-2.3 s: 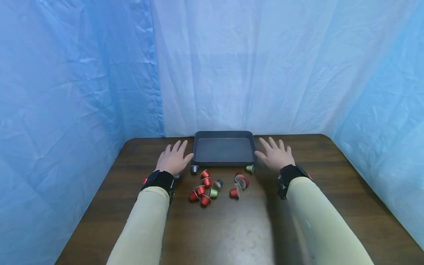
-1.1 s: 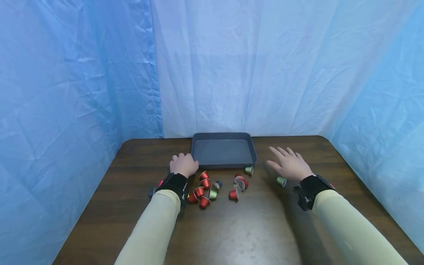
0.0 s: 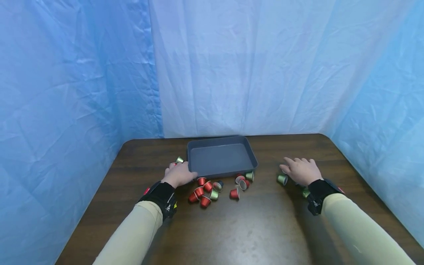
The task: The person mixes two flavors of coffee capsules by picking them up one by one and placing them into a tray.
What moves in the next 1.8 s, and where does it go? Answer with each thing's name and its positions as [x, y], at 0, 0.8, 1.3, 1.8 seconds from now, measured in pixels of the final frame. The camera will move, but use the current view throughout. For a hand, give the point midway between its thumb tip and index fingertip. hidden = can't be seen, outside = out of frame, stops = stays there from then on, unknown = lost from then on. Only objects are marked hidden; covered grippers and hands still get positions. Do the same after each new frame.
dark gray rectangular tray: [222, 156] [222, 163] [224, 167] [224, 169]
left hand: [192, 170] [191, 177] [190, 179] [190, 180]
right hand: [280, 163] [278, 169] stops

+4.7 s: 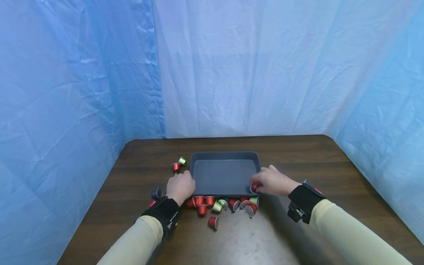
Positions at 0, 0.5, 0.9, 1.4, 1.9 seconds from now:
right hand: [251, 188] [252, 189] [252, 189] [250, 185] [261, 170]

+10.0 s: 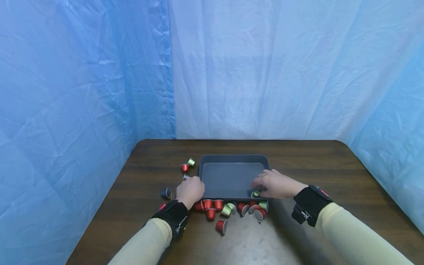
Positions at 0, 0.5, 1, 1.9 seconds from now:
right hand: [254, 191] [261, 180] [268, 173] [291, 173]

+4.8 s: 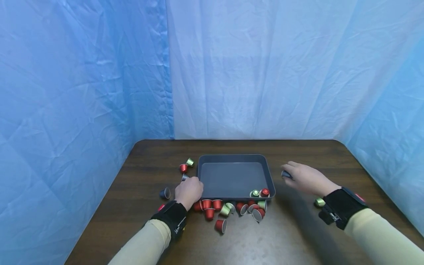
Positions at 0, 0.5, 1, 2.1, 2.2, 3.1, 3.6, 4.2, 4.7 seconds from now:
dark blue coffee capsule: [286, 174] [277, 175] [267, 176] [249, 185] [247, 185] [244, 193] stops
right hand: [279, 175] [273, 177] [262, 179] [246, 187] [244, 187] [242, 193] [242, 193] [241, 193] [244, 188]

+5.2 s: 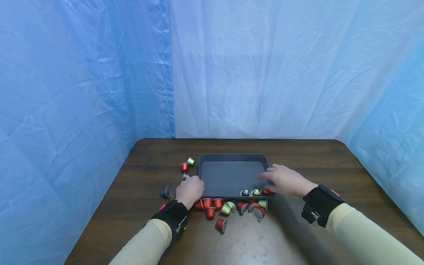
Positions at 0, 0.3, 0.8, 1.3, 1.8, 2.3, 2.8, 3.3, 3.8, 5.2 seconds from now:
green coffee capsule: hidden hidden [321, 202] [321, 202] [321, 202] [321, 202] [319, 201] [318, 199] [308, 190] [282, 174]
right hand: [260, 184] [263, 184] [277, 183] [290, 186] [302, 195] [308, 201] [311, 201] [312, 202] [301, 193] [275, 179]

